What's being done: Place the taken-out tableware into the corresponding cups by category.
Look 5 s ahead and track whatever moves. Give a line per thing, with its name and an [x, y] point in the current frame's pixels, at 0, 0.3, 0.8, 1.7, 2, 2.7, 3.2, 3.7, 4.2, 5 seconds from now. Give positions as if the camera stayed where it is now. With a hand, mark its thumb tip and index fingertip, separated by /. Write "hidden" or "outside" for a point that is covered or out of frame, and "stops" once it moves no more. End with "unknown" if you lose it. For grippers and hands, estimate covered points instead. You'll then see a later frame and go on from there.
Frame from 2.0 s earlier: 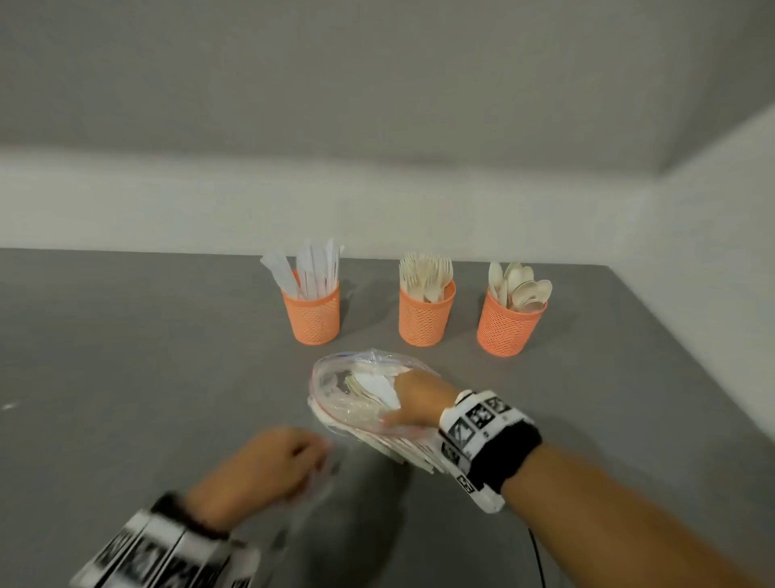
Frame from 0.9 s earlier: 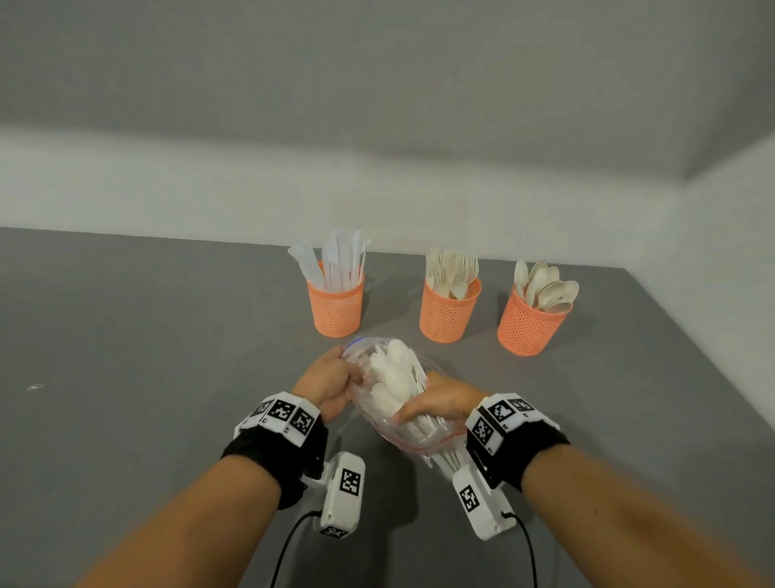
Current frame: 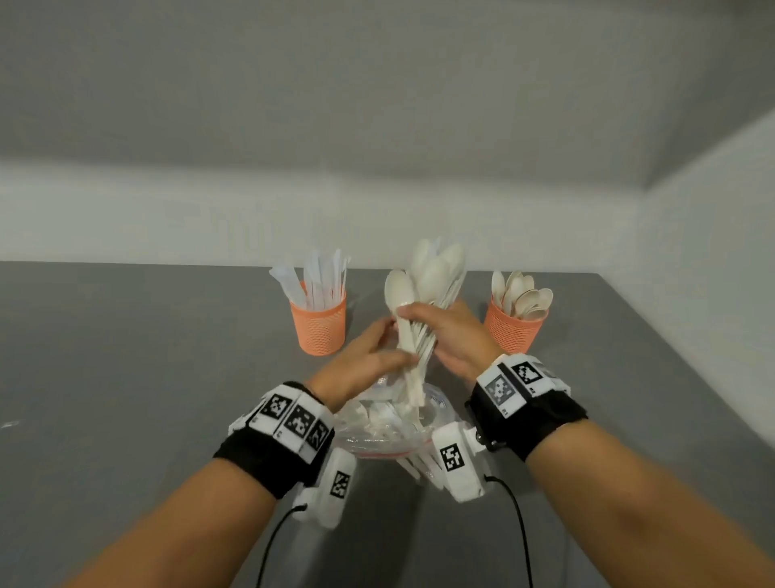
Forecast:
large bunch of white plastic cutlery, mostly spoons: [421, 309] [388, 321] [361, 318] [361, 314] [359, 318] [350, 299] [336, 297] [265, 299] [247, 287] [275, 299]
white plastic knife: hidden hidden [390, 317] [399, 317] [406, 316] [381, 293] [381, 279] [368, 246] [309, 281] hidden
left hand: [419, 357]/[410, 325] [418, 339]/[425, 343] [387, 332]/[404, 342] [388, 343]/[406, 316] [389, 327]/[404, 327] [375, 341]/[389, 313] [370, 328]/[372, 317] [290, 311]/[299, 313] [277, 297]/[273, 301] [307, 306]/[316, 313]
right hand: [398, 308]/[397, 295] [367, 309]/[372, 313] [378, 312]/[379, 327] [374, 315]/[379, 326] [394, 306]/[391, 315] [350, 290]/[361, 281] [370, 260]/[368, 270] [358, 212]/[355, 226] [321, 254]/[312, 255] [288, 288]/[289, 293]

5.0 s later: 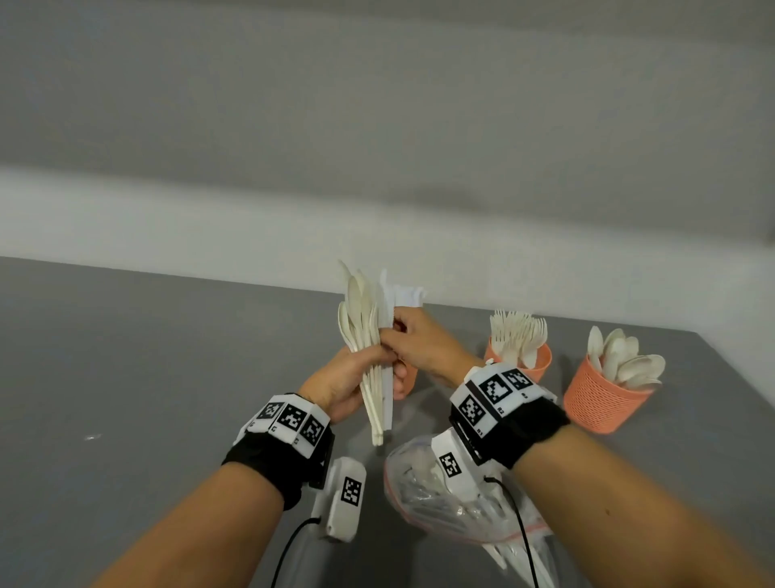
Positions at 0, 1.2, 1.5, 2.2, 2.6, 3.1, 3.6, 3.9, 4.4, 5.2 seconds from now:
large bunch of white plastic cutlery, mostly spoons: [366, 346] [329, 354] [350, 355] [406, 354] [428, 365] [429, 364] [421, 363] [417, 361] [485, 387] hidden
white plastic knife: [386, 343] [395, 320] hidden hidden hidden hidden hidden hidden hidden hidden
few white plastic forks: hidden hidden hidden [429, 349] [554, 319] [545, 351] hidden hidden hidden hidden
left hand: [398, 357]/[409, 367] [347, 337]/[369, 338] [374, 349]/[392, 349] [426, 337]/[445, 354] [447, 353]/[454, 365] [451, 354]/[466, 360] [443, 361]/[455, 355] [438, 364]/[455, 362] [503, 438]/[506, 434] unknown
right hand: [376, 332]/[374, 336] [402, 319]/[405, 294] [380, 310]/[379, 301] [449, 318]/[435, 334] [595, 285]/[578, 302] [571, 322]/[561, 336] [471, 390]/[448, 381] [451, 412]/[452, 408] [457, 376]/[465, 368] unknown

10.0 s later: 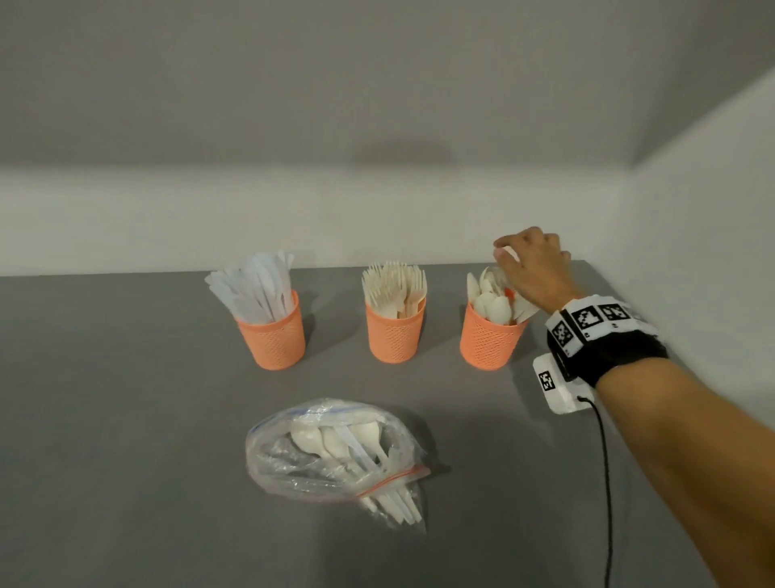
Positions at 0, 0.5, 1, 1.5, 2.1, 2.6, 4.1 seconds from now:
clear plastic zip bag: [335, 453] [334, 445] [337, 442] [335, 425] [285, 406] stops
small bunch of white plastic cutlery: [354, 458] [344, 443] [360, 421] [436, 341] [349, 339] [318, 363] [262, 361]

